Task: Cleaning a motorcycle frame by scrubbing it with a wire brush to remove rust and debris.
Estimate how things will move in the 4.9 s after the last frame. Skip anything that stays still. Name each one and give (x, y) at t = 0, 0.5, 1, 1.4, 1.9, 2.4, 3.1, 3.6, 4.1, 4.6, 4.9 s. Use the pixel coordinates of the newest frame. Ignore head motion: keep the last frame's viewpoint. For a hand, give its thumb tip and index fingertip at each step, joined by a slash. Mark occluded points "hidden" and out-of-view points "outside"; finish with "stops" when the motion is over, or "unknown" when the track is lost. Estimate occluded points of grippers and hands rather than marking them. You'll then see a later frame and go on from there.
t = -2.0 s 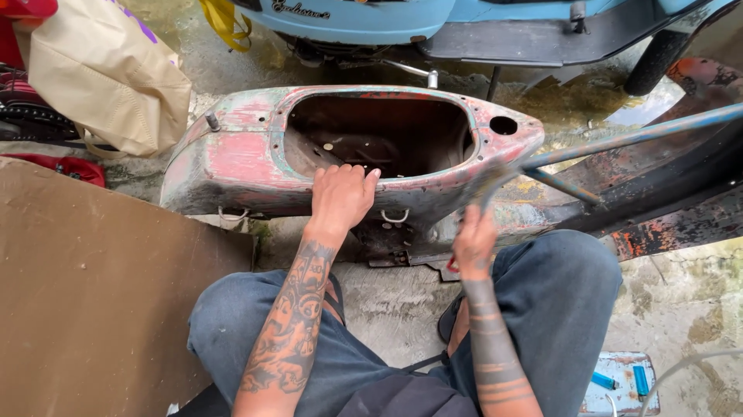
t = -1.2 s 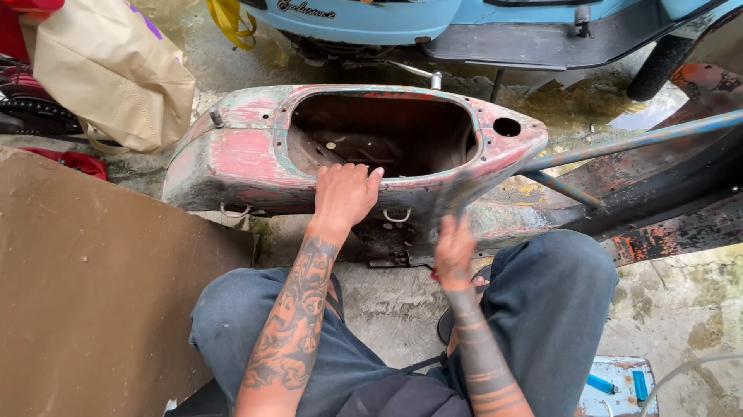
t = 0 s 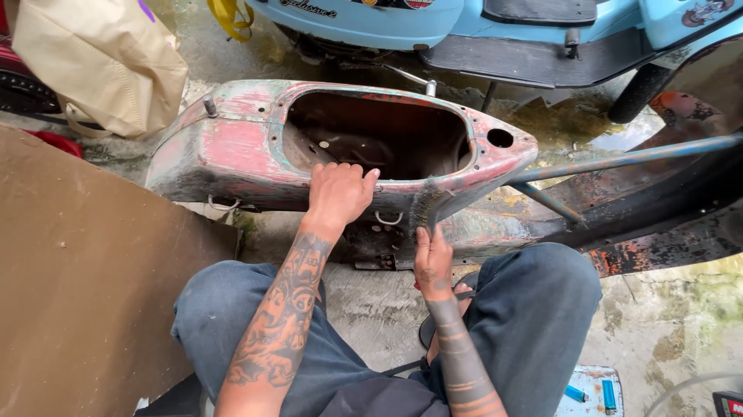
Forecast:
wire brush with red handle: (426, 224) (448, 209) (454, 212) (455, 212) (433, 220) (457, 209) (452, 214) (469, 210) (438, 217) stops
right hand: (419, 229)/(420, 238) (435, 214)/(436, 221) (448, 215)/(438, 219) (446, 218)/(443, 219) (422, 224)/(421, 228) (450, 211)/(442, 219) (443, 217)/(441, 221) (467, 214)/(462, 213) (426, 222)/(427, 225) (430, 221)/(427, 223) (427, 222)/(424, 228)

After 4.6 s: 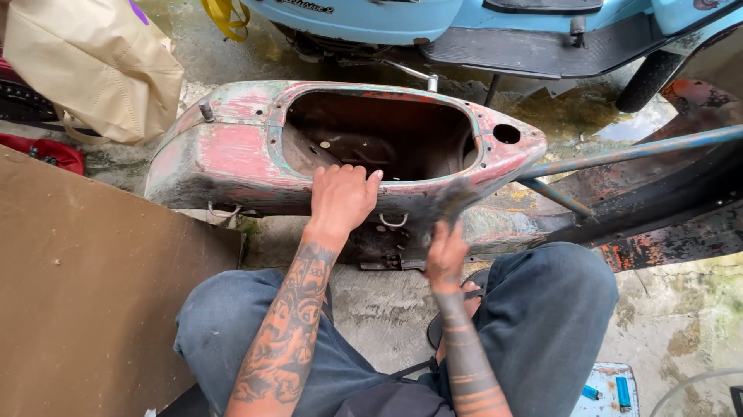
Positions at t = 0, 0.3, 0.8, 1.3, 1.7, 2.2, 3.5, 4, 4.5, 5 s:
wire brush with red handle: (447, 217) (443, 219) (449, 215) (474, 209) (479, 209) (464, 215) (441, 220) (441, 220) (479, 213) (482, 214)
right hand: (437, 222)/(434, 224) (434, 223)/(431, 229) (435, 220)/(439, 224) (473, 212)/(462, 218) (475, 213)/(466, 218) (456, 216)/(448, 230) (431, 225)/(429, 232) (435, 222)/(433, 232) (469, 215)/(465, 221) (471, 216)/(463, 222)

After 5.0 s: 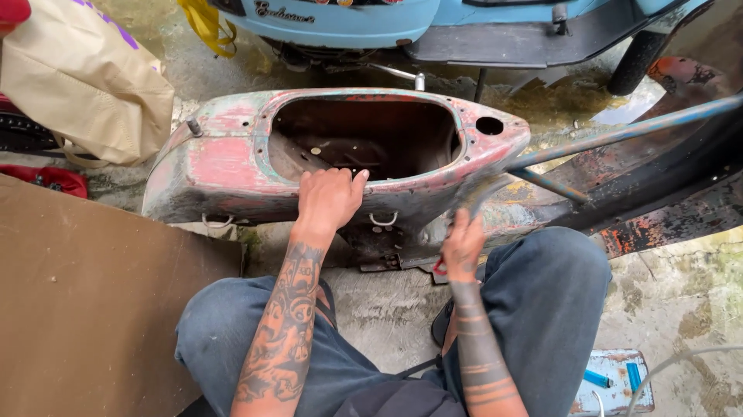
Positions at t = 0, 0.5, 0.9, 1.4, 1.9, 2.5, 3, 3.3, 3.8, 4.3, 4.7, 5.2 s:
wire brush with red handle: (468, 207) (437, 215) (461, 209) (435, 221) (433, 213) (464, 204) (439, 211) (456, 203) (431, 213) (417, 217) (414, 217) (429, 213)
right hand: (456, 210)/(451, 216) (429, 222)/(429, 230) (455, 213)/(446, 221) (423, 222)/(424, 231) (421, 220)/(431, 217) (465, 208)/(458, 214) (429, 211)/(424, 220) (453, 206)/(444, 216) (428, 216)/(420, 224) (413, 223)/(408, 232) (410, 223)/(412, 224) (419, 217)/(422, 219)

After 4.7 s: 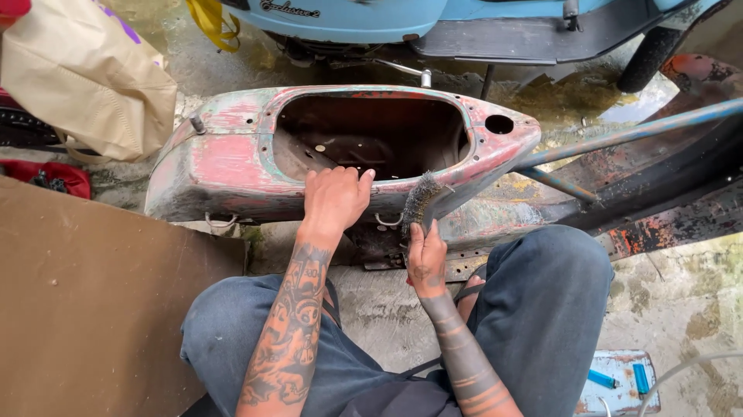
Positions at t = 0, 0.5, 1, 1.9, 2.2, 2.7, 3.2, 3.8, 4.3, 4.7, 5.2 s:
wire brush with red handle: (420, 218) (435, 213) (525, 229) (563, 237) (556, 235) (553, 235) (526, 232) (444, 227) (451, 228) (461, 224) (445, 228)
left hand: (370, 172)/(353, 190) (369, 173)/(352, 192) (411, 197)/(398, 164) (457, 257)/(468, 213) (470, 223)/(483, 189) (466, 241)/(480, 192) (403, 206)/(407, 164) (363, 203)/(348, 177) (369, 207)/(346, 182) stops
right hand: (416, 224)/(418, 225) (425, 218)/(428, 219) (526, 226)/(514, 233) (566, 235)/(553, 229) (561, 234)/(549, 227) (565, 233)/(550, 226) (518, 238)/(517, 227) (444, 230)/(438, 242) (448, 234)/(443, 245) (460, 226)/(449, 237) (445, 233)/(442, 246)

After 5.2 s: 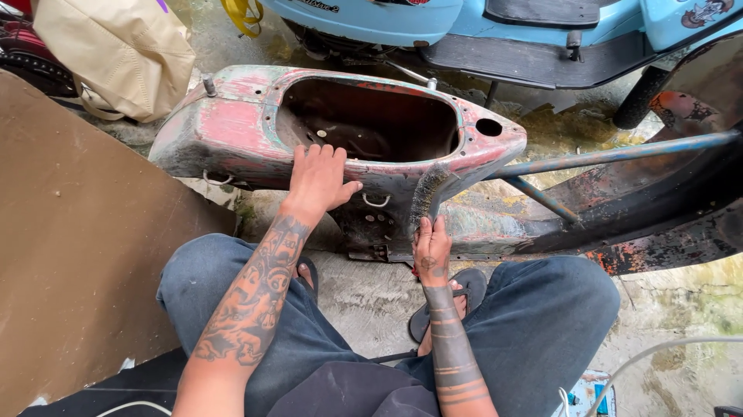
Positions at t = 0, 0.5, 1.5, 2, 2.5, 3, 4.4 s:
wire brush with red handle: (427, 215) (441, 210) (470, 211) (468, 210) (466, 208) (470, 207) (460, 208)
right hand: (426, 219)/(422, 232) (438, 214)/(430, 226) (469, 212)/(458, 221) (465, 211)/(455, 220) (465, 211)/(454, 221) (468, 209)/(458, 221) (459, 211)/(451, 224)

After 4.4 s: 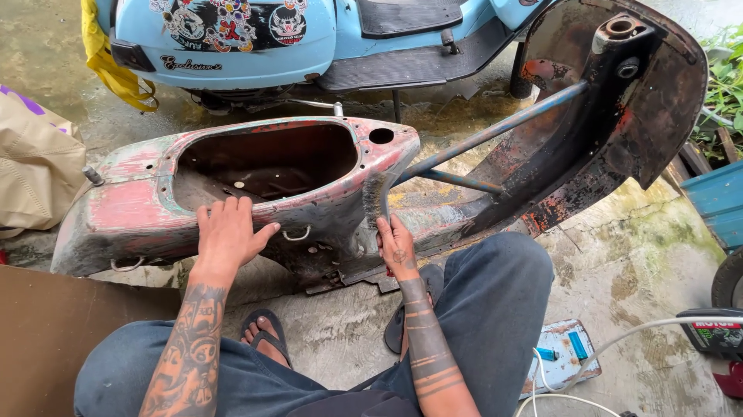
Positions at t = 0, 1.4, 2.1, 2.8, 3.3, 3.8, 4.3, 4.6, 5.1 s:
wire brush with red handle: (381, 215) (380, 218) (364, 225) (367, 222) (379, 217) (369, 222) (380, 217) (385, 217) (378, 216)
right hand: (380, 219)/(378, 232) (378, 223)/(373, 239) (363, 232)/(364, 248) (365, 227)/(364, 241) (376, 220)/(371, 238) (367, 229)/(367, 242) (376, 221)/(371, 234) (384, 219)/(380, 234) (373, 220)/(371, 237)

